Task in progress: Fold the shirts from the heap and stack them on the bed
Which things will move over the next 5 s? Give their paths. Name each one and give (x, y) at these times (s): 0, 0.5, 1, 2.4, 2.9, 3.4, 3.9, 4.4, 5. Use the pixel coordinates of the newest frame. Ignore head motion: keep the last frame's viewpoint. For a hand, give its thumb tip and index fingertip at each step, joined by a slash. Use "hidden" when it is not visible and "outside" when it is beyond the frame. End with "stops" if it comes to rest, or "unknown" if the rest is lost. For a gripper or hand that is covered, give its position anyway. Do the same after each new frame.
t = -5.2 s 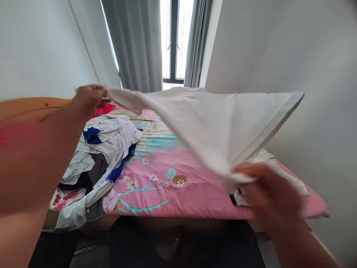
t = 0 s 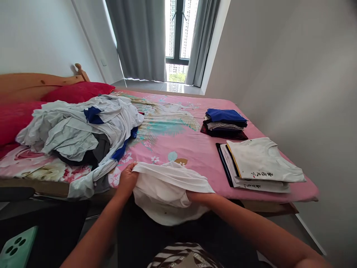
white T-shirt with green print and blue logo: (170, 190) (169, 151) (185, 166) hidden hidden (170, 183) (169, 166) stops
left hand: (143, 167)/(143, 164) (105, 156)/(106, 158) (163, 178)/(166, 183) unknown

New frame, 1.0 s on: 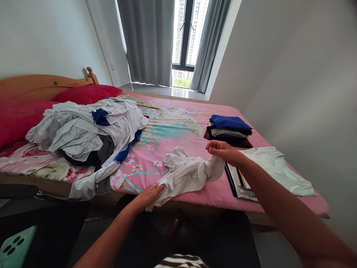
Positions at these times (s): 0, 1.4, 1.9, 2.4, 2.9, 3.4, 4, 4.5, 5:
white T-shirt with green print and blue logo: (189, 173) hidden hidden (173, 190) (172, 171) (175, 168) (174, 169) (180, 174) (172, 171)

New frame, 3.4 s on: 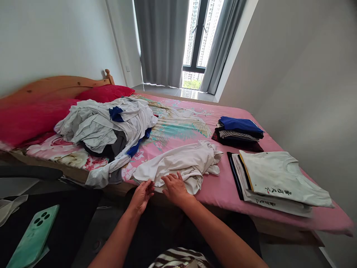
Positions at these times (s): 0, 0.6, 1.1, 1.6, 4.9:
white T-shirt with green print and blue logo: (181, 164) (180, 164) (186, 168) (180, 164) (186, 139)
left hand: (152, 180)/(151, 181) (158, 183)/(156, 184) (155, 171)/(157, 164) (121, 133)/(120, 128) (143, 109)/(141, 112)
right hand: (164, 188)/(161, 179) (175, 180)/(172, 180) (181, 190)/(180, 188) (228, 186)/(233, 188) (250, 102)/(256, 97)

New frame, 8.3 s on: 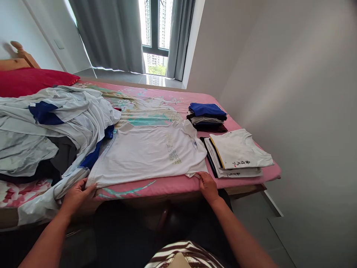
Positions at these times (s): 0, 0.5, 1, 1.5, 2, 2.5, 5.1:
left hand: (98, 183)/(95, 179) (97, 183)/(94, 178) (97, 183)/(94, 179) (90, 184)/(87, 181) (112, 177)/(109, 172) unknown
right hand: (201, 177)/(196, 173) (199, 175)/(198, 175) (196, 184)/(194, 178) (196, 183)/(195, 182) (205, 156)/(205, 162) (211, 168)/(209, 171) unknown

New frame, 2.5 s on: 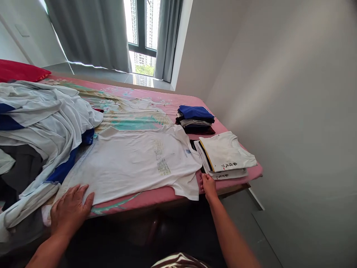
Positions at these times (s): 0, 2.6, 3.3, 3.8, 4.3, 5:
white T-shirt with green print and blue logo: (137, 162) (137, 162) (137, 162) (137, 162) (142, 146) (150, 145)
stack of folded shirts with white calligraphy shirt on top: (224, 155) hidden (224, 156) (239, 161) stops

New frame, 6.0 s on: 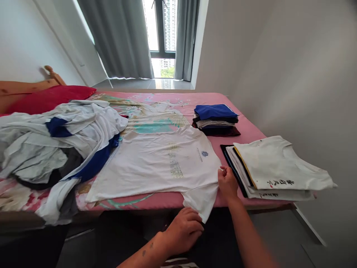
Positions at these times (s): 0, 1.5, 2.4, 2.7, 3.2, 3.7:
left hand: (199, 230)/(204, 230) (145, 158)/(144, 152) (129, 134)/(128, 133) (126, 133)/(125, 133) unknown
right hand: (218, 169)/(219, 167) (179, 153)/(180, 148) (183, 151)/(184, 145) stops

